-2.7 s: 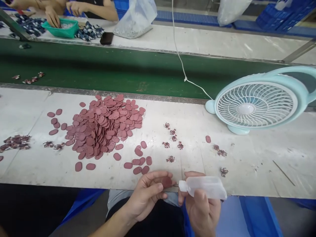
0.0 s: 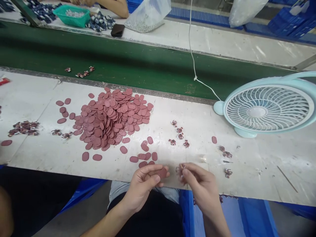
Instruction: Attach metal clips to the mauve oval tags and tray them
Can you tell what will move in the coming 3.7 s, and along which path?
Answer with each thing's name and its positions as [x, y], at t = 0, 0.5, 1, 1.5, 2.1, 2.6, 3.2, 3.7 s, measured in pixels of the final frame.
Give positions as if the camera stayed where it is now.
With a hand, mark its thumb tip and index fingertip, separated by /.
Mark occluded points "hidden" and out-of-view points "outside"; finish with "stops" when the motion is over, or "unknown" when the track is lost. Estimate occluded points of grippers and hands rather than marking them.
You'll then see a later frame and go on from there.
mauve oval tag: [159, 174] [169, 180] [171, 180] [175, 180] [242, 214] [228, 204] [231, 203] hidden
small metal clip: [181, 171] [172, 178] [173, 177] [176, 178] [240, 213] [226, 204] [230, 203] hidden
mauve oval tag: [143, 165] [143, 165] [143, 165] [143, 165] [148, 159] [153, 165] [148, 159] [138, 168]
left hand: [160, 176]/[162, 168] [167, 183]/[166, 179] [168, 183]/[168, 184] [169, 183]/[170, 181] [160, 159]/[160, 157] [159, 164]/[160, 159] [152, 162]/[152, 154] [136, 171]/[139, 165]
right hand: [181, 168]/[178, 166] [173, 181]/[170, 174] [175, 182]/[172, 176] [179, 182]/[178, 175] [244, 210]/[244, 211] [225, 201]/[228, 200] [231, 200]/[234, 201] unknown

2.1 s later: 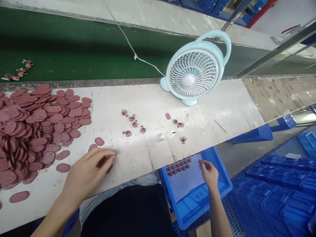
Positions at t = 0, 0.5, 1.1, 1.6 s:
mauve oval tag: [201, 163] [195, 161] [195, 159] hidden
small metal clip: [201, 163] [195, 161] [195, 159] hidden
mauve oval tag: [101, 163] [105, 167] [98, 164] [77, 183]
left hand: [112, 158]/[114, 155] [104, 165]/[105, 160] [93, 168]/[94, 158] [75, 188]/[83, 176]
right hand: [202, 160]/[203, 161] [192, 160]/[194, 158] [195, 157]/[197, 157] unknown

